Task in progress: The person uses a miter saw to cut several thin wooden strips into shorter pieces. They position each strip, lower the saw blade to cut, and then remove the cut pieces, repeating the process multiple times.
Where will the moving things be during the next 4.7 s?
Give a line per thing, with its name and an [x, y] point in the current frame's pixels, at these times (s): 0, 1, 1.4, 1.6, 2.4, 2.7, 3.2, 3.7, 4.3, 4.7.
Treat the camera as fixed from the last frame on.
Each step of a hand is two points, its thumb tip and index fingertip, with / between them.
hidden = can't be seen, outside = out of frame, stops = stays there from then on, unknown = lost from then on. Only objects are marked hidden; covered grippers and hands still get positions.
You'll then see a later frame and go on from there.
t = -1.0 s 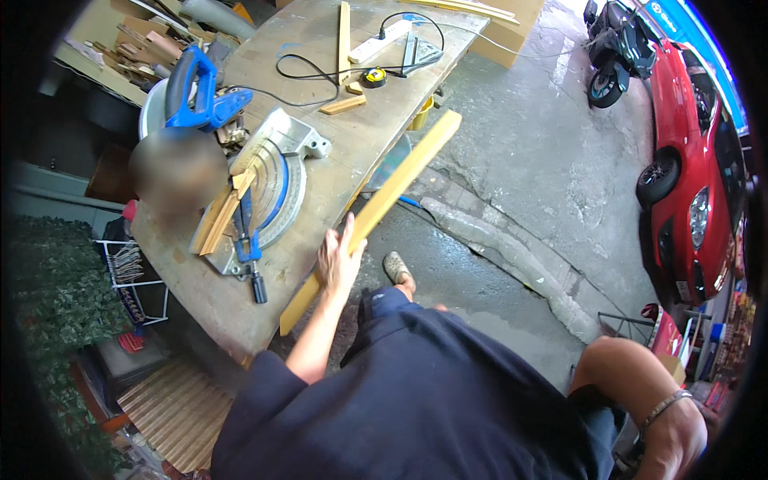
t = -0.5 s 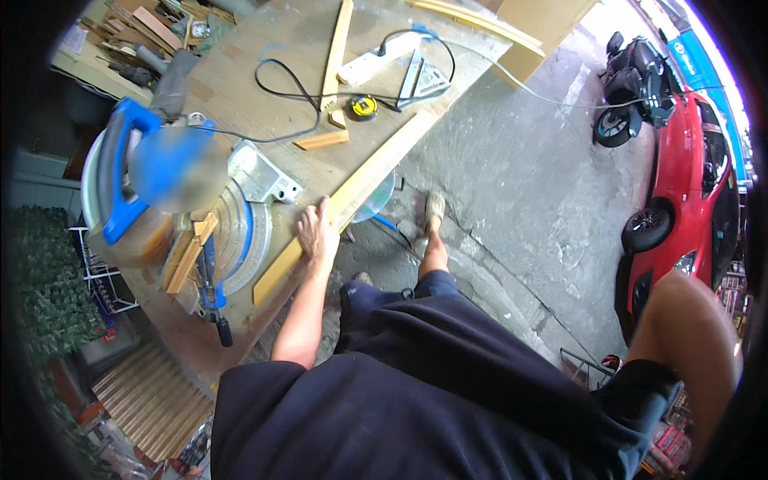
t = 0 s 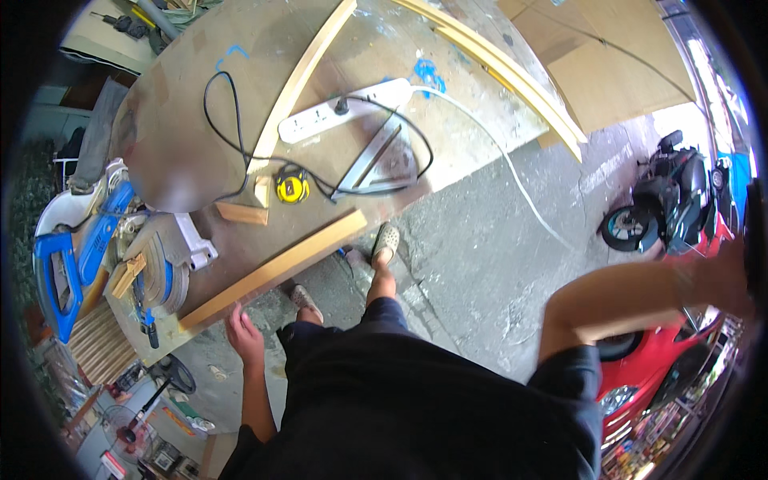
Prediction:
long yellowish wooden strip: [504, 72] [439, 45] [272, 351] [200, 389] [135, 362] [128, 327] [126, 288] [123, 286] [126, 285] [129, 276]
small wooden wedge offcut: [137, 262] [137, 262] [137, 262] [137, 262] [137, 262] [147, 258] [181, 248] [201, 265] stops
left hand: [246, 312]/[239, 303] [317, 328]/[313, 319] [268, 368]/[254, 350] [191, 388]/[188, 384] [133, 372]/[124, 365] [128, 335]/[116, 323] [123, 303]/[113, 293] [122, 292]/[119, 286] [125, 291]/[121, 283] [131, 280]/[124, 269]
right hand: [662, 90]/[649, 71] [508, 112]/[517, 100] [286, 364]/[279, 339] [225, 413]/[222, 392] [151, 279]/[154, 271] [147, 260]/[150, 247] [169, 255]/[175, 248] [153, 274]/[150, 264] [153, 268]/[160, 256] [145, 269]/[146, 254]

